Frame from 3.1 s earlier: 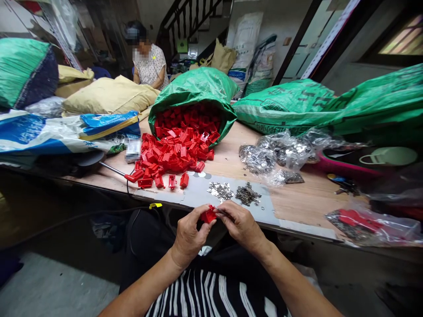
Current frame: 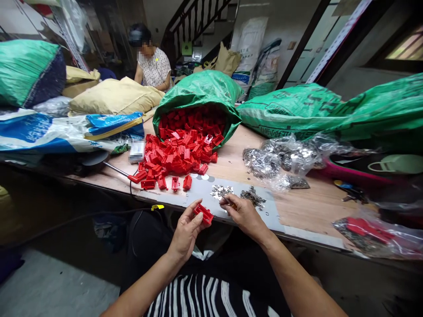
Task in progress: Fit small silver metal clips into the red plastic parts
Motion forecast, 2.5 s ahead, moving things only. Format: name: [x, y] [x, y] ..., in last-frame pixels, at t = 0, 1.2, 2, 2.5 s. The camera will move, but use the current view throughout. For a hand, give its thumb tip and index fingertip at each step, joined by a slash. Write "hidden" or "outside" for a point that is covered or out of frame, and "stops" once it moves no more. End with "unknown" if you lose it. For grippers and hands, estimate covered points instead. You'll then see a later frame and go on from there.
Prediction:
red plastic housing: [204, 214] [204, 202] [198, 196] [196, 202]
left hand: [202, 213]/[201, 200] [209, 207]/[207, 193] [204, 200]/[202, 188] [199, 202]/[195, 191]
right hand: [223, 205]/[221, 206] [217, 213]/[215, 211] [224, 196]/[221, 196] [217, 191]/[218, 191]

